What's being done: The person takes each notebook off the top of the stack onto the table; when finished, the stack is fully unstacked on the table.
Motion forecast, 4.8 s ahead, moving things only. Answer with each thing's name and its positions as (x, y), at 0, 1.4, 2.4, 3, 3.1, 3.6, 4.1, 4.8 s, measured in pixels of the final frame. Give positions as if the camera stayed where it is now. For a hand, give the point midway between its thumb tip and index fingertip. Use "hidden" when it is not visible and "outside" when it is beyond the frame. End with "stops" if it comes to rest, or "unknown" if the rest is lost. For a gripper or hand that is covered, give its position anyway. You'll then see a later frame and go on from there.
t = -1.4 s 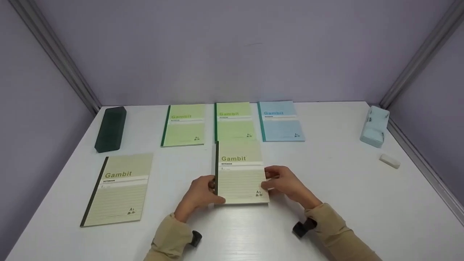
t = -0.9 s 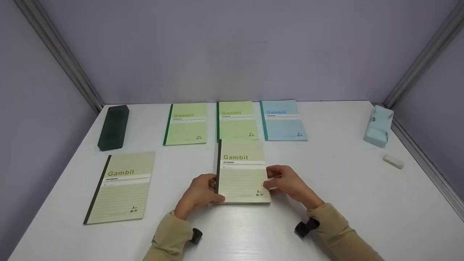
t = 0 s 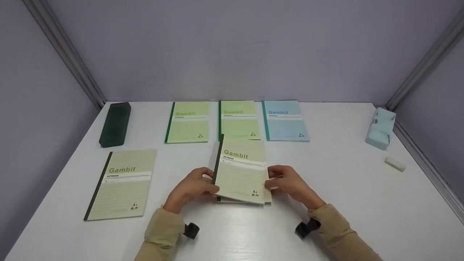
beige Gambit notebook: (241, 168) (207, 151) (180, 175) (179, 178) stops
left hand: (218, 182) (184, 171) (159, 193) (157, 197) (157, 198) (154, 199) (172, 188) (223, 185)

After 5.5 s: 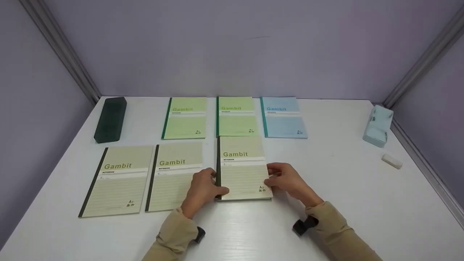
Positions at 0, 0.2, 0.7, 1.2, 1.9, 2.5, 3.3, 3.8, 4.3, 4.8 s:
beige Gambit notebook: (244, 167) (244, 166) (244, 167) (245, 167) (245, 165) (249, 163) (286, 156) (299, 161) (296, 167) (295, 168)
right hand: (264, 173) (264, 174) (265, 175) (266, 173) (267, 172) (274, 170) (309, 167) (323, 172) (320, 177) (318, 179)

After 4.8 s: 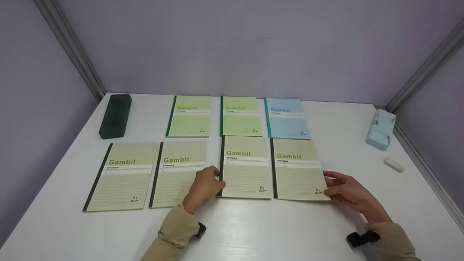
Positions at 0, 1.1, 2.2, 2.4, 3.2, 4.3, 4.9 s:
beige Gambit notebook: (246, 166) (246, 166) (245, 166) (246, 165) (249, 163) (281, 144) (319, 136)
right hand: (321, 180) (283, 176) (270, 170) (269, 170) (269, 171) (304, 156) (339, 152)

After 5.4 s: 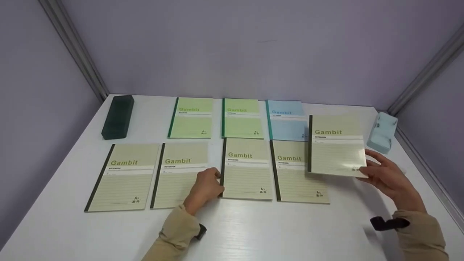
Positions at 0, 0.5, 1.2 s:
beige Gambit notebook: (336, 144) (346, 153) (345, 157)
right hand: (358, 158) (370, 164) (368, 170)

